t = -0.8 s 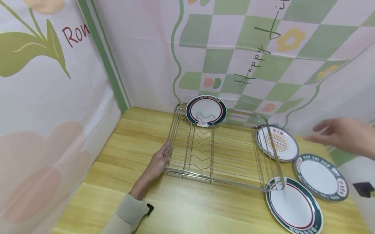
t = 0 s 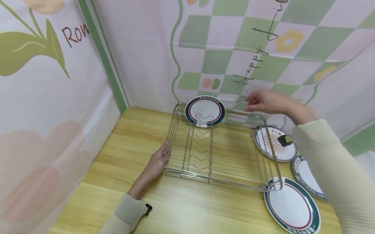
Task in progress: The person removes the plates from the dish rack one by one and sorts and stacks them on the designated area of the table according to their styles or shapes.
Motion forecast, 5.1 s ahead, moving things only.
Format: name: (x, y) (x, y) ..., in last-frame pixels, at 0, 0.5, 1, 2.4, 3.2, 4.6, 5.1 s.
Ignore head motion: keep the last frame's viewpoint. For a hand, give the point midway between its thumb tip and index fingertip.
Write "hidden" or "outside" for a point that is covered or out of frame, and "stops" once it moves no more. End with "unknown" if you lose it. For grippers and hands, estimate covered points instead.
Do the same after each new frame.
white plate with teal rim and red ring: (205, 111) (205, 111) (205, 113) (207, 110) (228, 99) (323, 143) (319, 166)
right hand: (253, 106) (228, 105) (220, 110) (221, 108) (244, 100) (340, 139) unknown

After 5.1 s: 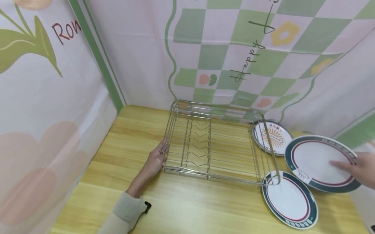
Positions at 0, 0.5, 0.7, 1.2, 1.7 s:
white plate with teal rim and red ring: (317, 160) (314, 182) (313, 190) (306, 196) (298, 198)

